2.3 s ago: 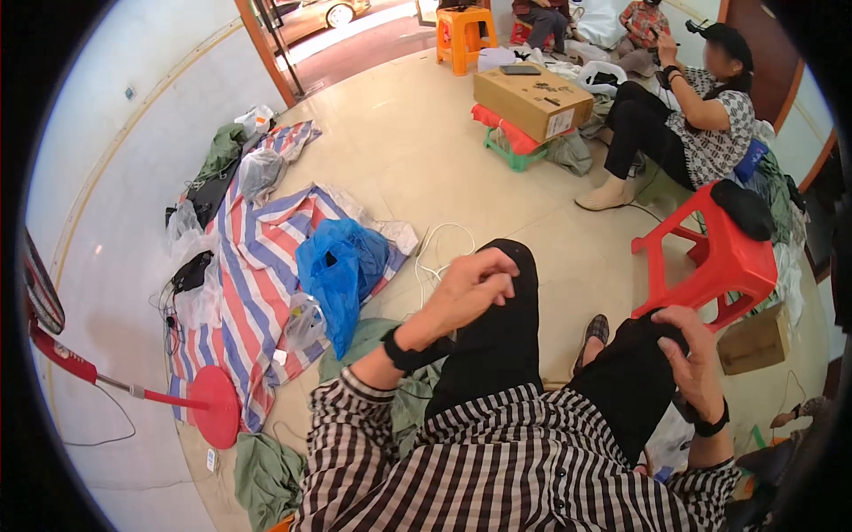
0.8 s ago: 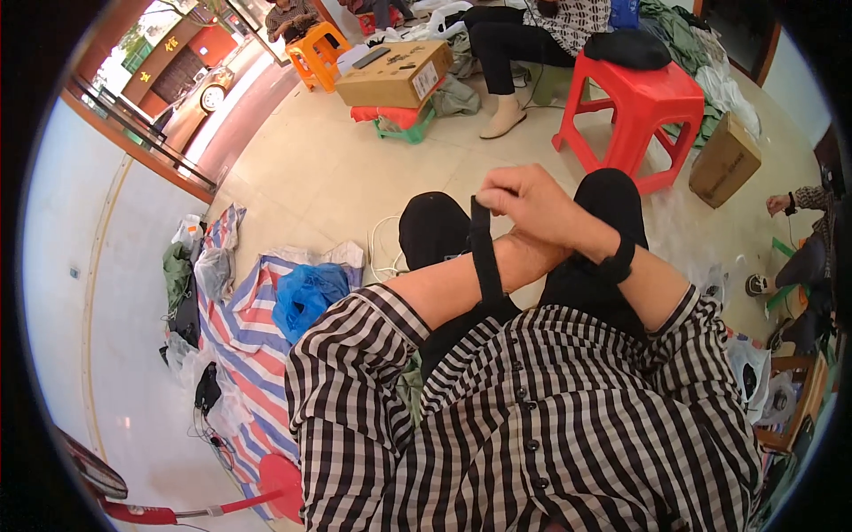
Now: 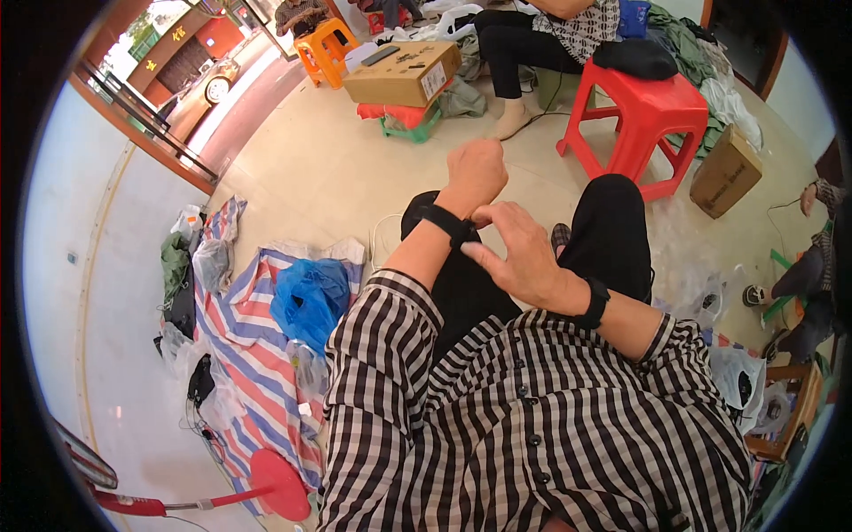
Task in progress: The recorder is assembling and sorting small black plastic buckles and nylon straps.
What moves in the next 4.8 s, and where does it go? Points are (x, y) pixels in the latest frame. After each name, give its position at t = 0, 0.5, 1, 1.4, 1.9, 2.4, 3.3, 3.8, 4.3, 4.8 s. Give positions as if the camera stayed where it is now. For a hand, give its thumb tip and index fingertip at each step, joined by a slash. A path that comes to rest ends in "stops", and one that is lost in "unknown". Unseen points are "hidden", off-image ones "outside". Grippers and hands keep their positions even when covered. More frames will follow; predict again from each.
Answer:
black wrist strap with small device: (450, 226) (456, 225) (462, 222) (460, 234) (462, 261) (465, 365) (457, 298) (465, 301) (468, 367) (464, 368)
left hand: (494, 160)/(491, 160) (489, 196)/(491, 192) (495, 202)/(502, 187) (482, 201)/(481, 198) (503, 206)/(505, 208) (496, 314)/(495, 306) (475, 247)/(480, 234) (499, 257)/(510, 247) (492, 330)/(495, 297) (478, 324)/(471, 294)
right hand: (474, 249)/(479, 220) (467, 241)/(477, 229) (467, 237)/(470, 224) (463, 245)/(469, 235) (487, 270)/(491, 263) (485, 359)/(494, 350) (474, 304)/(475, 295) (484, 317)/(491, 322) (493, 338)/(503, 346) (485, 346)/(492, 351)

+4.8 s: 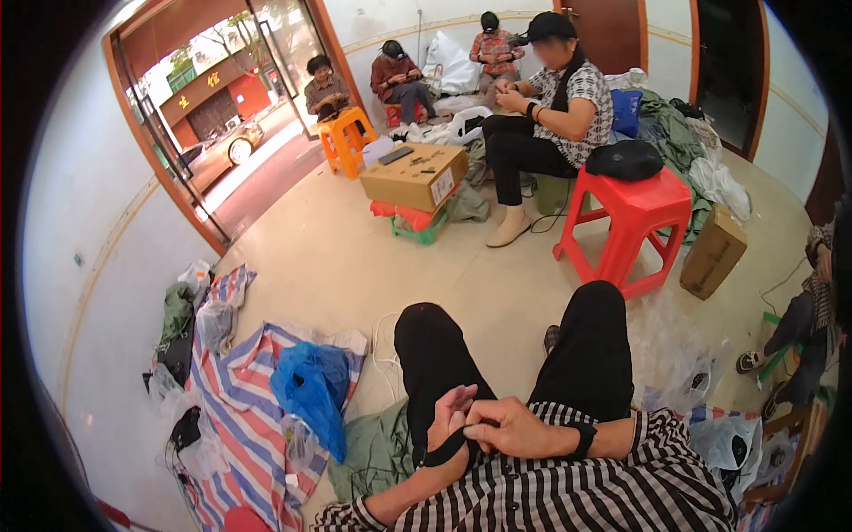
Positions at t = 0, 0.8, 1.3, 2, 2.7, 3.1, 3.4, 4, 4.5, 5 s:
black wrist strap with small device: (447, 448) (423, 471) (414, 479) (379, 517) hidden hidden hidden hidden hidden hidden
black wrist strap with small device: hidden hidden hidden hidden hidden hidden (544, 387) (522, 410) (523, 393) (562, 350)
left hand: (463, 413)/(458, 387) (420, 406)/(435, 396) (417, 479)/(422, 480) (369, 527)/(369, 526) (375, 472)/(376, 467) (532, 381)/(532, 363) (545, 383)/(547, 370) (516, 341)/(506, 344) (481, 334)/(485, 335) (552, 368)/(548, 346)
right hand: (468, 431)/(474, 435) (464, 410)/(450, 404) (478, 374)/(477, 378) (498, 368)/(496, 372) (464, 331)/(461, 333) (487, 328)/(489, 319) (466, 357)/(464, 351) (467, 403)/(463, 399) (459, 399)/(464, 398) (495, 289)/(494, 290)

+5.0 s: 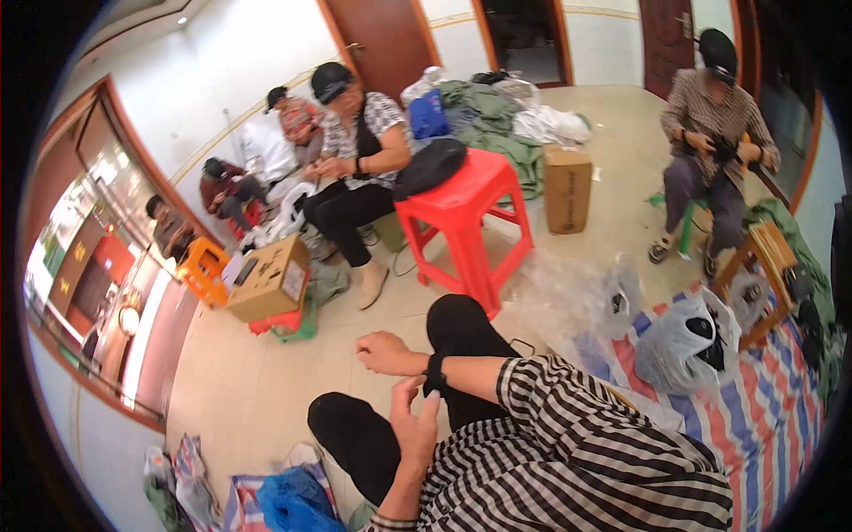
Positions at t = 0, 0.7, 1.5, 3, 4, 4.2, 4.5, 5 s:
black wrist strap with small device: (434, 376) (441, 389) (421, 419) (476, 381) hidden hidden hidden hidden
left hand: (434, 395)/(420, 380) (451, 404)/(452, 402) (403, 405)/(405, 405) (385, 419)/(384, 406) outside outside outside outside
right hand: (361, 356)/(362, 357) (380, 384)/(384, 381) (387, 408)/(394, 412) (507, 372)/(499, 375) (507, 360)/(517, 361) (519, 369)/(528, 371) (544, 383)/(551, 386) (575, 388)/(580, 392)

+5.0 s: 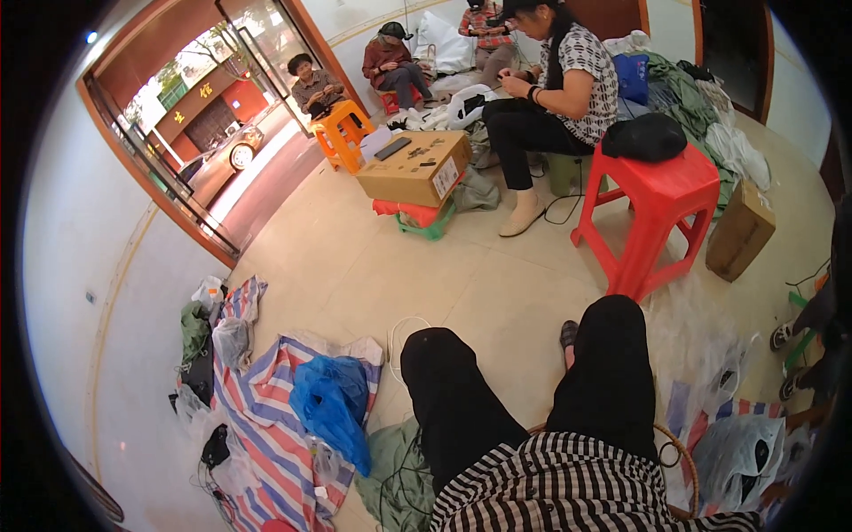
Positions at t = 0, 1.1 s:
left hand: (378, 466)/(377, 469) outside
right hand: (655, 438)/(654, 445) (709, 457)/(704, 445)

